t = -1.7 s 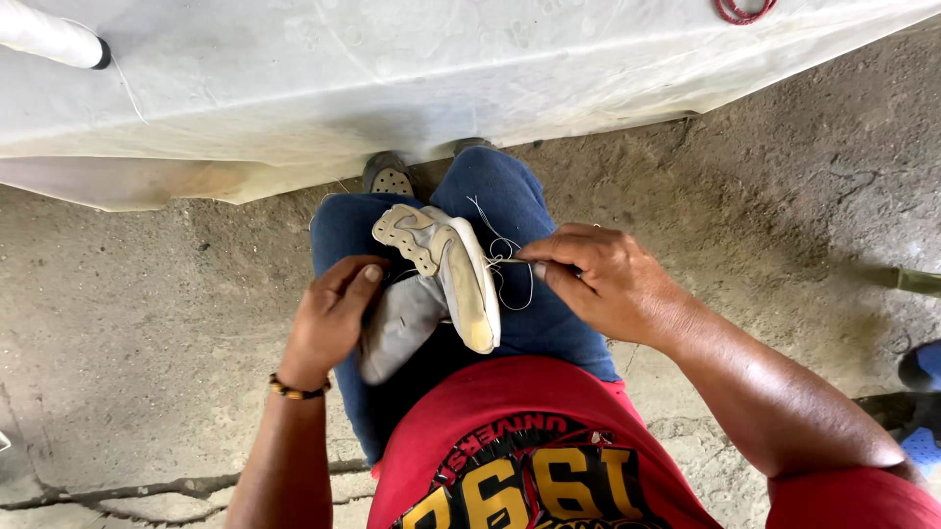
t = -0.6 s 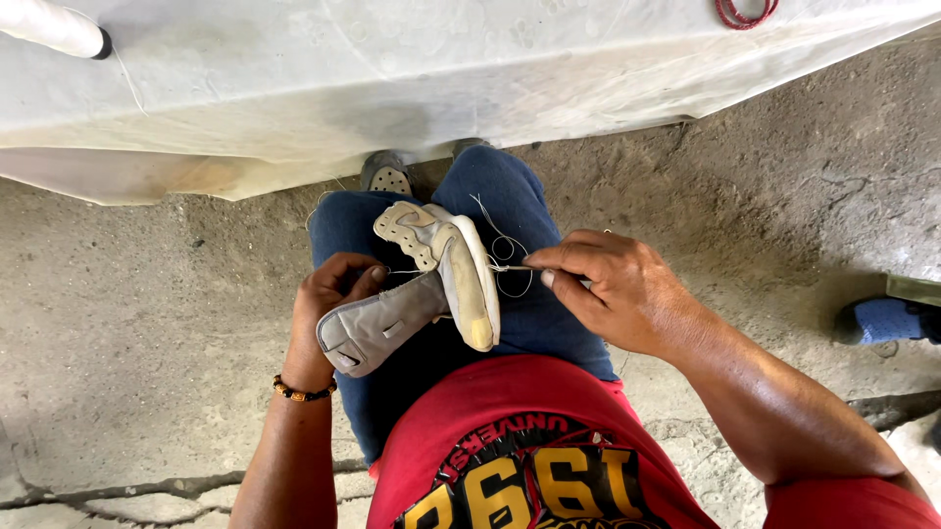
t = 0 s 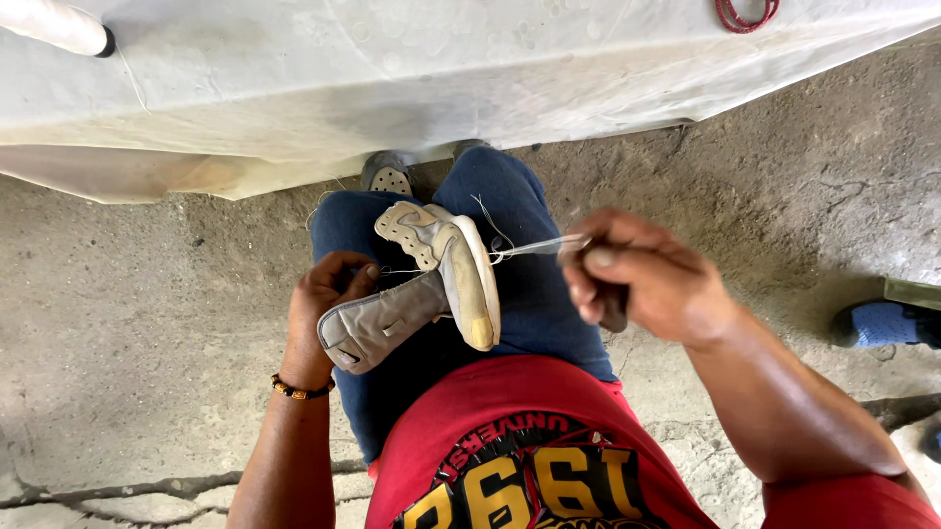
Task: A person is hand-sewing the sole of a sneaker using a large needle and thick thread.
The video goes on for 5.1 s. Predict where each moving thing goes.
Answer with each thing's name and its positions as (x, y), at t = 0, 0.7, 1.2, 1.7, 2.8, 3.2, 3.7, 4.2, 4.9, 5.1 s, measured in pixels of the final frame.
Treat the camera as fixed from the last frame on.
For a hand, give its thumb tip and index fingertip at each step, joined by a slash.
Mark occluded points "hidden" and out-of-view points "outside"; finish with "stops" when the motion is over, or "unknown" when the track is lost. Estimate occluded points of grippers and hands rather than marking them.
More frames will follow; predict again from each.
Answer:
large sewing needle with dark handle: (582, 250) (512, 233) (514, 252) (503, 263) (577, 202) (549, 221) (513, 304) (511, 298) (525, 292) (520, 293)
thick white thread: (526, 248) (492, 256) (498, 252) (499, 264) (508, 213) (496, 232) (530, 251) stops
left hand: (372, 268)/(372, 264) (346, 259)/(343, 297) (422, 268)/(423, 270) (412, 272)/(388, 283) (428, 265)/(447, 265) (474, 322)/(482, 271) (458, 315)/(465, 276) (458, 311)/(461, 272) (490, 305)/(492, 281) (498, 308)/(498, 286)
right hand: (595, 259)/(562, 248) (502, 254)/(499, 251) (481, 292)/(499, 239) (470, 302)/(516, 280) (543, 226)/(540, 182) (524, 229)/(484, 216) (552, 320)/(515, 285) (550, 313)/(513, 288) (579, 313)/(534, 283) (570, 310)/(527, 287)

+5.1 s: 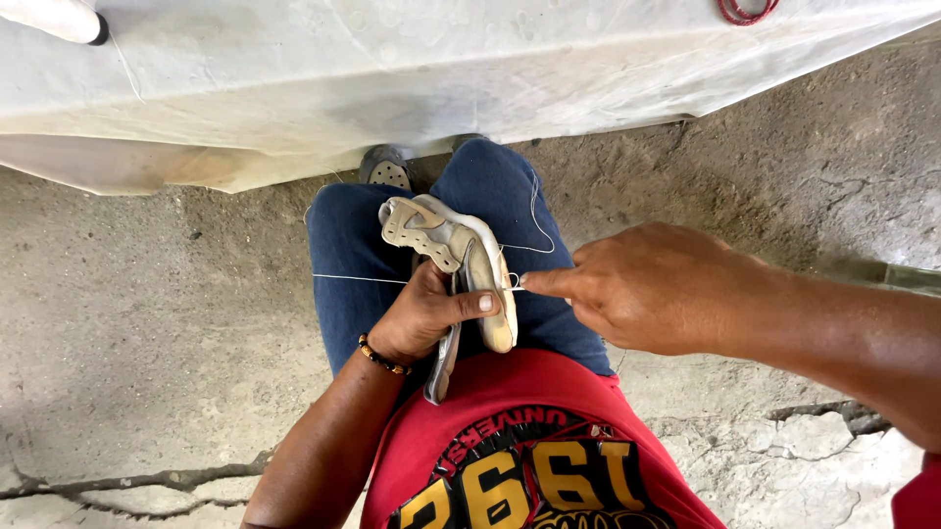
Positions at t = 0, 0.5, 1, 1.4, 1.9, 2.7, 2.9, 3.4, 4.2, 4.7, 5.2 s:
large sewing needle with dark handle: (520, 288) (502, 283) (515, 270) (565, 239) (567, 243) (546, 247) (543, 244) (561, 246) (527, 236) (527, 246) (551, 242)
thick white thread: (532, 248) (532, 248) (532, 248) (548, 220) (561, 226) (544, 236) (542, 233) (555, 225) (526, 251) (523, 261) (535, 226)
left hand: (498, 303)/(498, 281) (497, 295)/(493, 281) (484, 291)/(488, 263) (403, 243)/(411, 247) (375, 278)/(380, 284) (481, 256)/(489, 251) (483, 251)/(491, 247) (474, 260)/(483, 256) (470, 256)/(481, 256) (455, 263)/(470, 257) (467, 288)/(479, 254)
right hand: (571, 305)/(528, 282) (553, 305)/(497, 285) (572, 278)/(523, 272) (582, 234)/(555, 233) (582, 239)/(559, 240) (558, 242)/(555, 255) (552, 242)/(568, 252) (531, 257)/(589, 253) (534, 247)/(532, 245) (524, 256)/(501, 222) (579, 267)/(540, 247)

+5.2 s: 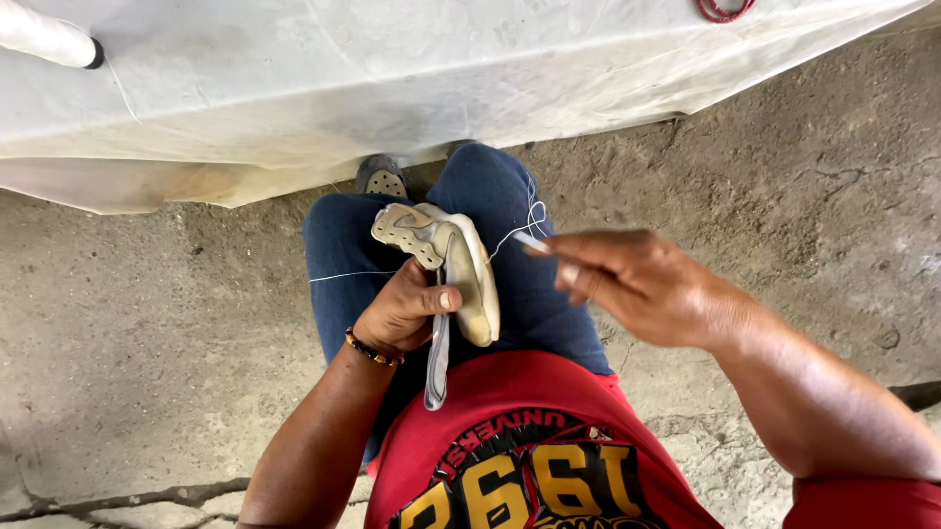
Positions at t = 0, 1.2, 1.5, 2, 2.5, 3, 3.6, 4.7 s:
grey and beige sneaker: (457, 267) (466, 267) (465, 264) (480, 260) stops
large sewing needle with dark handle: (538, 245) (517, 283) (499, 284) (558, 247) (562, 249) (569, 249) (559, 254) (538, 254)
thick white thread: (516, 231) (519, 228) (519, 228) (519, 228) (526, 225) (534, 222) (536, 229) (540, 219)
left hand: (460, 294)/(471, 260) (499, 306)/(497, 270) (502, 309)/(501, 279) (411, 266)/(409, 256) (447, 320)/(417, 259) (478, 275)/(454, 272) (379, 296)/(388, 292) (474, 262)/(467, 274)
right hand: (567, 269)/(529, 251) (573, 290)/(520, 280) (539, 286)/(508, 286) (584, 255)/(548, 250) (577, 254)/(542, 244) (589, 257)/(550, 247) (579, 258)/(542, 246) (531, 267)/(553, 261)

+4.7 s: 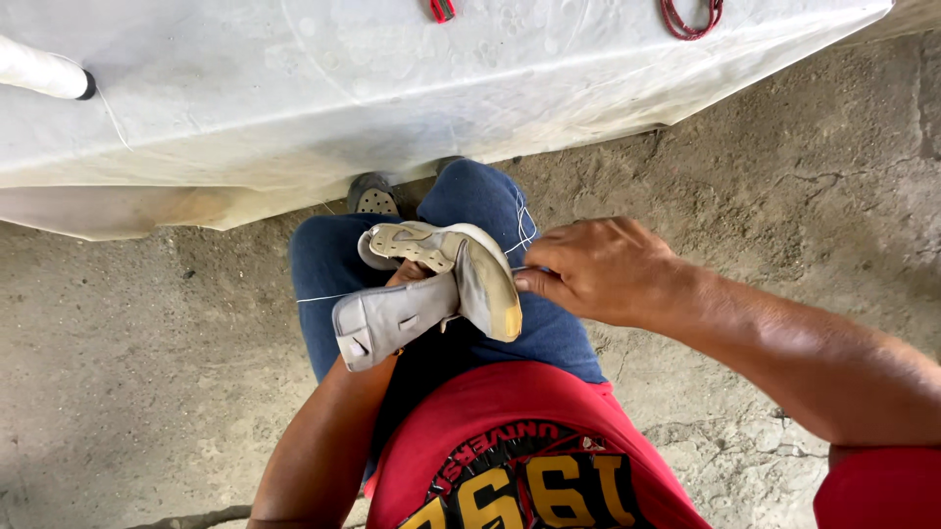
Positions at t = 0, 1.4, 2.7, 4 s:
grey and beige sneaker: (465, 275) (444, 288) stops
large sewing needle with dark handle: (522, 269) (508, 283) (702, 245) (489, 284)
thick white thread: (522, 235) (513, 250) (556, 243) (487, 286)
left hand: (462, 278)/(456, 290) (399, 281)/(388, 301) (341, 294)/(339, 303) (426, 296)/(414, 297)
right hand: (515, 282)/(537, 276) (523, 290)/(508, 282) (711, 253)/(682, 287) (464, 322)/(506, 294)

